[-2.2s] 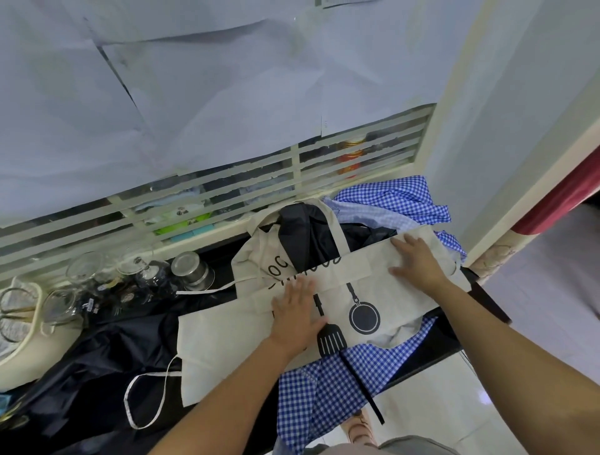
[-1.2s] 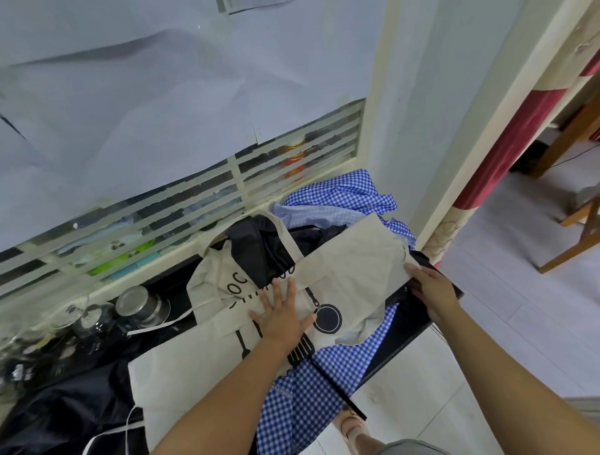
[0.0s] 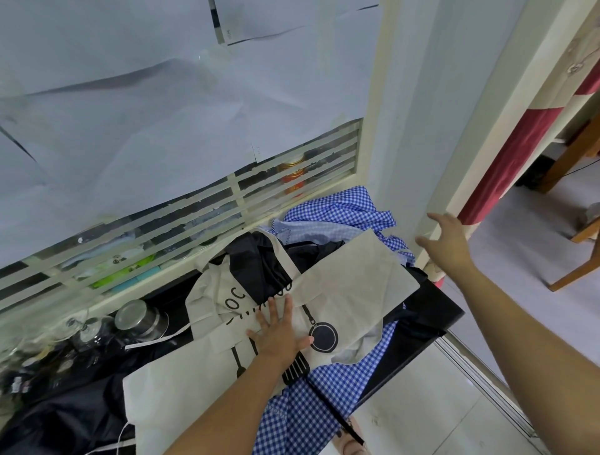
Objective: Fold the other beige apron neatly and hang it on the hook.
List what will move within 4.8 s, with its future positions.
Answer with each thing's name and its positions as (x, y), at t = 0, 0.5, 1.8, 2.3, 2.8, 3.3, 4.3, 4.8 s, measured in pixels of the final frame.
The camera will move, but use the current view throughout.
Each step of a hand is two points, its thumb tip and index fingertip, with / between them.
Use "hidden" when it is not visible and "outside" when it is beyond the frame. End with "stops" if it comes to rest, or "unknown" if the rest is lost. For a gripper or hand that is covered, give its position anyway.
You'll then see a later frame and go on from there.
beige apron with utensil print: (281, 333) (280, 334) (275, 341) (241, 363) (214, 384) (205, 391) (219, 381) (217, 381)
left hand: (312, 337)/(285, 295) (321, 337)/(296, 301) (315, 356)/(287, 320) (268, 379)/(252, 363) (113, 422)/(162, 426) (144, 411)/(146, 402) (146, 406)/(143, 415) (147, 406)/(140, 414)
right hand: (417, 239)/(429, 215) (389, 288)/(397, 294) (354, 271)/(357, 266) (236, 302)/(240, 308) (138, 447)/(141, 423) (231, 376)/(233, 358) (299, 398)/(257, 371) (304, 386)/(263, 371)

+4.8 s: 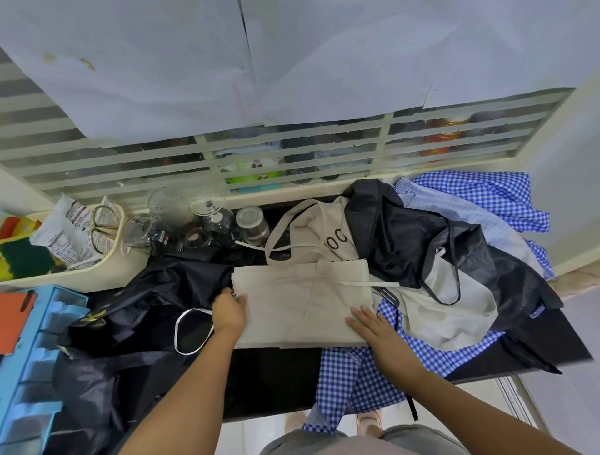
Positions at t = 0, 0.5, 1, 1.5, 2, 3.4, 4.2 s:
beige apron with utensil print: (302, 304) (303, 306) (306, 307) (302, 313) (308, 309) (307, 322) (280, 300)
left hand: (241, 297)/(234, 300) (242, 297)/(231, 297) (282, 336)/(259, 308) (244, 279)/(258, 291) (221, 296)/(191, 276) (292, 366)/(295, 329) (259, 336)/(266, 329)
right hand: (379, 345)/(347, 315) (352, 352)/(346, 313) (358, 282)/(353, 280) (240, 278)/(232, 290) (331, 270)/(338, 264) (326, 303)/(317, 312) (305, 282)/(314, 284)

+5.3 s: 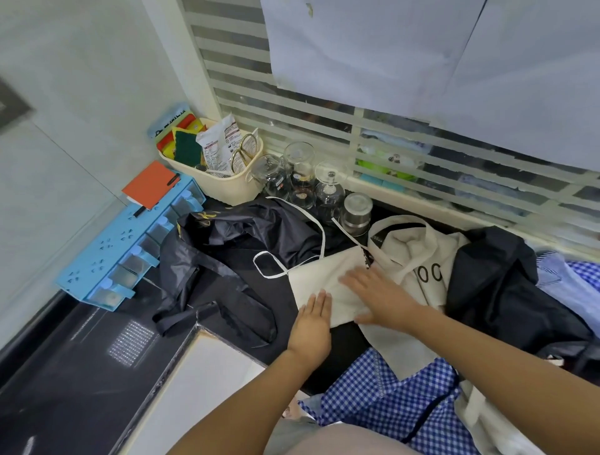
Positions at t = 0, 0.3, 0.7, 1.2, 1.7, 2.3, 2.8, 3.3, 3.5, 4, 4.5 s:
beige apron with utensil print: (330, 284) (332, 282) (346, 329) (343, 324) (342, 324) (348, 332) (354, 312) (363, 288) (374, 278) (400, 249) (390, 257)
left hand: (320, 324)/(325, 287) (320, 311)/(328, 286) (322, 337)/(317, 340) (316, 319)/(302, 311) (314, 319)/(311, 309) (334, 342)/(324, 326) (349, 309)/(354, 320) (369, 269)/(384, 290) (385, 260)/(401, 277) (381, 231)/(398, 239) (397, 254)/(407, 257)
right hand: (353, 312)/(340, 272) (367, 301)/(352, 283) (370, 332)/(383, 336) (364, 304)/(374, 310) (359, 298)/(368, 297) (365, 302)/(382, 288) (385, 309)/(365, 276) (358, 301)/(340, 285) (361, 316)/(345, 296) (383, 289)/(378, 261) (377, 293)/(366, 269)

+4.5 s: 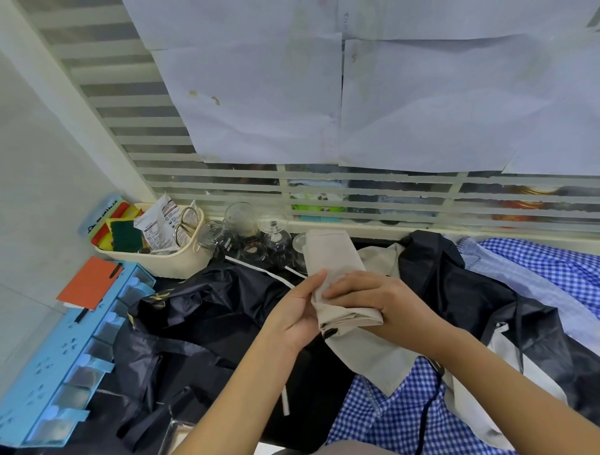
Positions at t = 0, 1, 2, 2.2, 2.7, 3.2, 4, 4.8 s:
beige apron with utensil print: (337, 281) (350, 259) (368, 303) (367, 315) (358, 314) (365, 299) (343, 308) (357, 333)
left hand: (341, 277)/(353, 277) (334, 264)/(347, 252) (358, 310)/(364, 299) (354, 312)/(366, 302) (343, 312)/(358, 307) (358, 298)/(363, 296) (354, 310)/(356, 304) (373, 339)/(384, 319)
right hand: (337, 317)/(322, 299) (342, 270)/(357, 268) (360, 317)/(356, 278) (363, 317)/(349, 296) (356, 350)/(359, 307) (376, 297)/(367, 290) (383, 294)/(391, 301) (383, 306)/(380, 300)

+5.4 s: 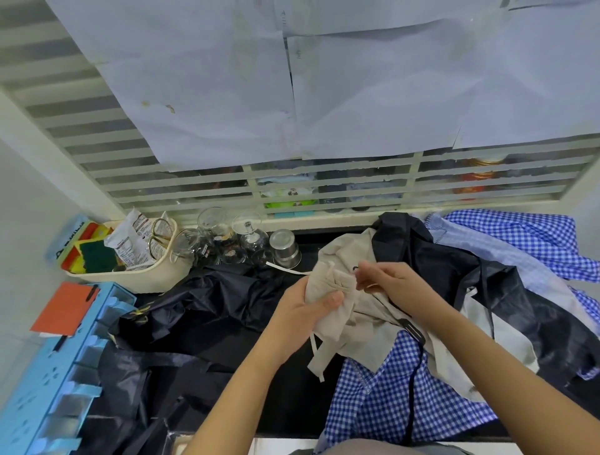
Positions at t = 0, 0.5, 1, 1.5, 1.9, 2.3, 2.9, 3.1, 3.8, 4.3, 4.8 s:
beige apron with utensil print: (331, 298) (332, 301) (338, 301) (315, 295) (318, 294) (322, 297) (302, 254) (308, 256) (301, 245) (328, 269) (334, 264)
left hand: (343, 295)/(345, 283) (347, 304)/(339, 300) (354, 309)/(340, 300) (333, 304)/(322, 293) (318, 288)/(313, 300) (322, 283)/(330, 286) (298, 246)/(308, 243) (307, 248)/(315, 245) (306, 240)/(307, 232) (337, 269)/(338, 258) (341, 270)/(343, 258)
right hand: (356, 264)/(345, 278) (323, 293)/(322, 288) (347, 293)/(344, 280) (335, 275)/(350, 303) (334, 320)/(330, 308) (342, 336)/(333, 314) (316, 294)/(305, 278) (313, 288)/(302, 290) (360, 287)/(341, 277) (329, 240)/(334, 242) (332, 252)/(329, 232)

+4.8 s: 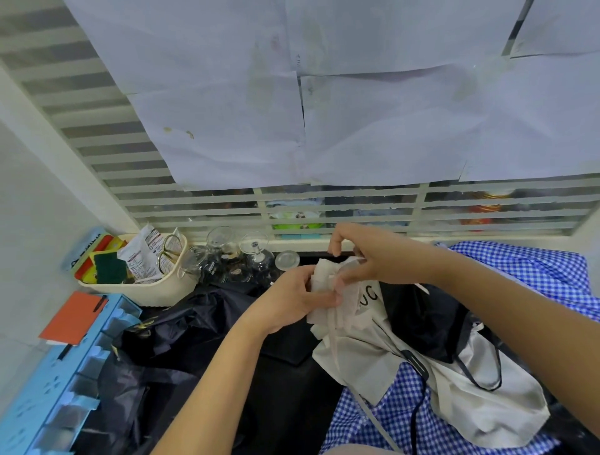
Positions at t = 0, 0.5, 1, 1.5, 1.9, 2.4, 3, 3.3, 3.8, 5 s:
beige apron with utensil print: (335, 291) (339, 285) (358, 261) (399, 277) (405, 299) (384, 293) (394, 384) (389, 394) (400, 398) (412, 386)
left hand: (342, 297)/(345, 285) (348, 294)/(332, 275) (354, 297)/(359, 283) (390, 300)/(393, 289) (389, 315)/(393, 310) (371, 309)/(369, 304) (372, 428)/(380, 392) (373, 400)/(384, 372) (432, 371)/(429, 379) (403, 366)/(410, 381)
right hand: (333, 279)/(331, 259) (330, 282)/(337, 278) (361, 246)/(359, 250) (416, 285)/(405, 267) (427, 313)/(411, 290) (417, 276)/(414, 283) (399, 368)/(395, 372) (390, 390)/(392, 385) (393, 388)/(399, 392) (423, 388)/(416, 371)

